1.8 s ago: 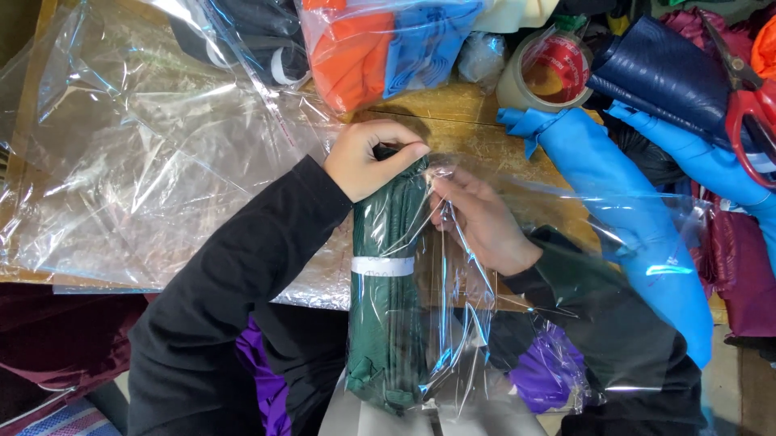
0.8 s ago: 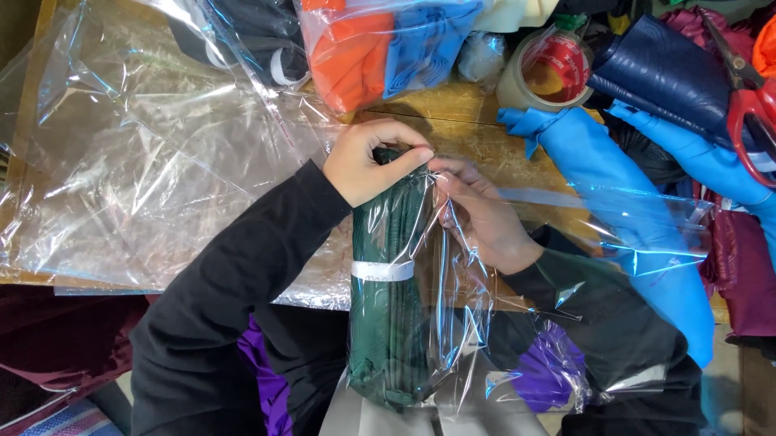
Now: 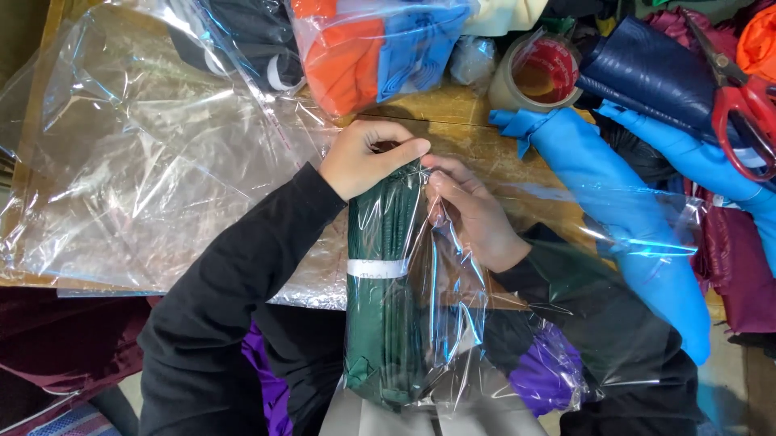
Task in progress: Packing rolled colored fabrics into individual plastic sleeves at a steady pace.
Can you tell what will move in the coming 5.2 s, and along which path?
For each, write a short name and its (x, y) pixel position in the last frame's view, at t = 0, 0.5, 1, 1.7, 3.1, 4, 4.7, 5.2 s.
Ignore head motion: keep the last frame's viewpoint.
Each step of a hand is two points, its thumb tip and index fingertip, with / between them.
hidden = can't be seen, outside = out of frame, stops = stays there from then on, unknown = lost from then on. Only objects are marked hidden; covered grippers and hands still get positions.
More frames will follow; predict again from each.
right hand: (435, 176)/(425, 160) (434, 176)/(422, 168) (432, 176)/(421, 170) (420, 175)/(420, 178) (421, 182)/(422, 181) (412, 191)/(410, 175) (415, 180)/(409, 168) (412, 177)/(406, 168)

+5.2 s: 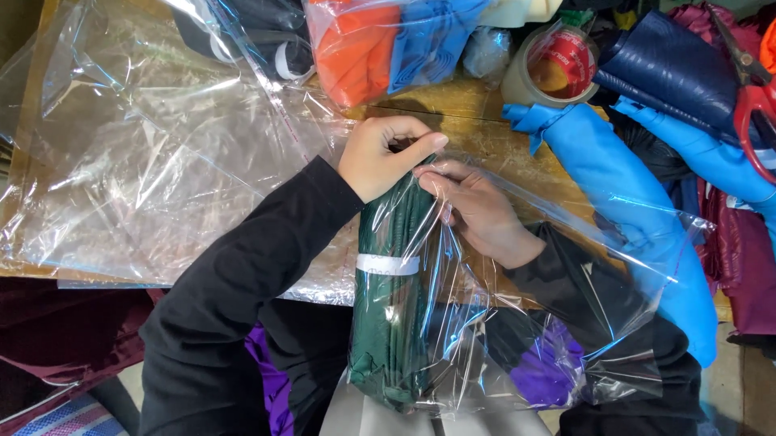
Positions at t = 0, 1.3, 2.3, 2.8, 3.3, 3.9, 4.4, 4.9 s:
left hand: (439, 140)/(436, 150) (436, 139)/(432, 152) (436, 148)/(441, 146) (438, 151)/(440, 144) (435, 155)/(438, 147) (433, 151)/(433, 147) (433, 151)/(434, 150) (442, 164)/(438, 156)
right hand: (421, 174)/(415, 164) (439, 175)/(422, 166) (432, 171)/(430, 174) (431, 174)/(436, 175) (432, 181)/(436, 179) (431, 178)/(424, 173) (431, 180)/(427, 176) (467, 174)/(460, 164)

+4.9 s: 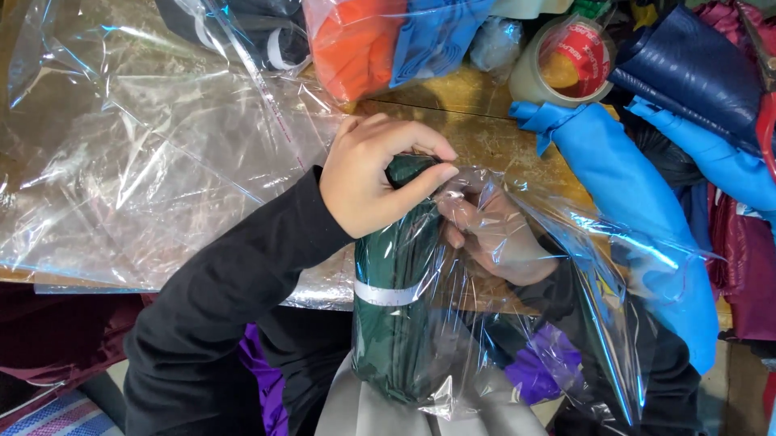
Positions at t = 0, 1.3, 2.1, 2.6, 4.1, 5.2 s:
left hand: (451, 165)/(447, 156) (439, 156)/(439, 148) (440, 155)/(437, 149) (441, 153)/(437, 145) (429, 135)/(421, 147) (431, 136)/(422, 146)
right hand: (473, 172)/(466, 161) (434, 192)/(425, 180) (432, 188)/(428, 184) (430, 184)/(431, 186) (413, 196)/(421, 185) (415, 180)/(409, 172)

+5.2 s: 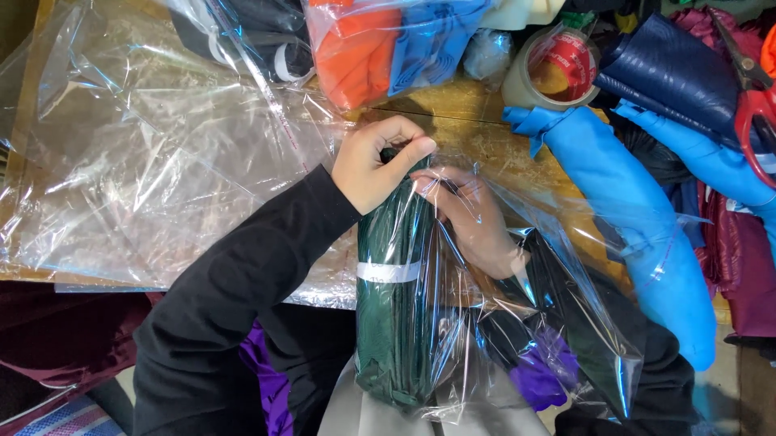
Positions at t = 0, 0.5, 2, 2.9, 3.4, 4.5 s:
right hand: (415, 183)/(410, 176) (413, 181)/(407, 182) (420, 189)/(419, 194) (425, 190)/(420, 184) (423, 190)/(423, 185) (448, 185)/(444, 183)

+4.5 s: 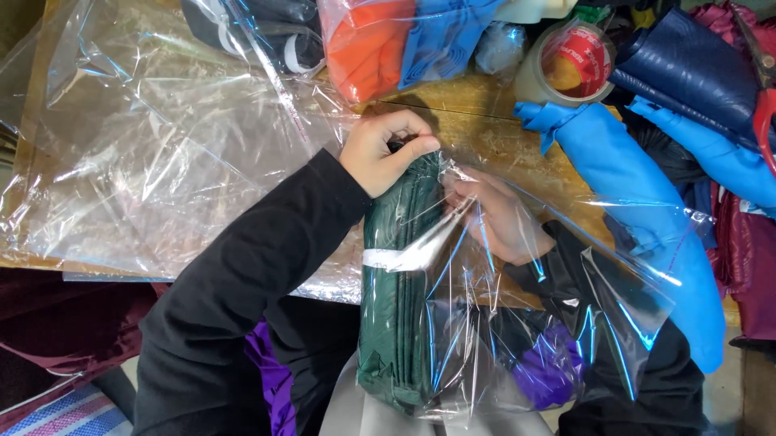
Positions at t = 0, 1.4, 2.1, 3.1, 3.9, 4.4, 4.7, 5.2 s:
dark green fabric bundle with white band: (395, 269) (394, 268) (395, 269) (394, 262) (394, 260) (392, 253) (392, 250) (395, 244)
clear plastic sleeve: (504, 285) (508, 283) (509, 284) (502, 279) (484, 270) (492, 258) (515, 248) (512, 242)
left hand: (440, 143)/(430, 146) (440, 146)/(429, 147) (439, 145)/(429, 145) (424, 139)/(420, 138) (420, 135)/(417, 132) (404, 114)/(403, 115) (400, 104)/(397, 105) (415, 120)/(413, 111)
right hand: (454, 181)/(450, 180) (470, 183)/(471, 191) (473, 190)/(474, 197) (745, 165)/(746, 151) (514, 9)/(520, 12) (600, 133)/(652, 96) (629, 273)/(630, 222) (604, 266)/(628, 217)

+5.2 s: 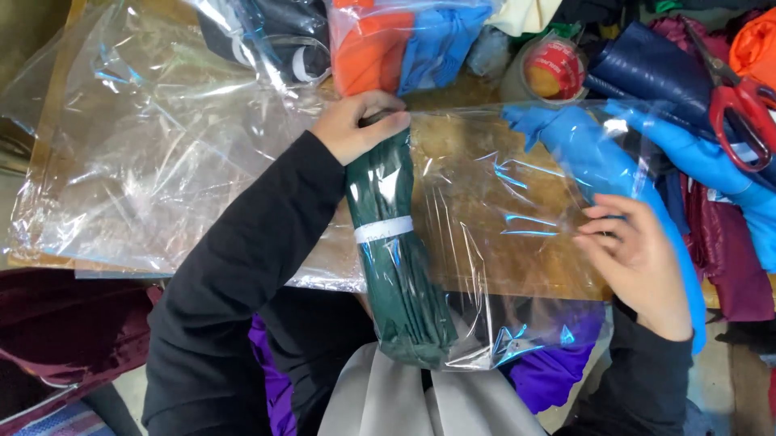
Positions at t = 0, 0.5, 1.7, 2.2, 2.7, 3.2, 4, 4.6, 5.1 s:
dark green fabric bundle with white band: (387, 237) (393, 238) (420, 110) (435, 140) (434, 152) (453, 149) (433, 148) (433, 149) (434, 157)
clear plastic sleeve: (495, 230) (471, 214) (454, 58) (481, 72) (480, 81) (492, 63) (471, 77) stops
left hand: (400, 121)/(398, 115) (368, 125)/(366, 124) (302, 77)/(317, 77) (323, 81)/(332, 89) (366, 88)/(362, 98) (390, 113)/(392, 103) (365, 111)/(353, 126) (376, 109)/(370, 101) (354, 100)/(366, 108)
right hand: (583, 250)/(600, 202) outside/(766, 217) unknown

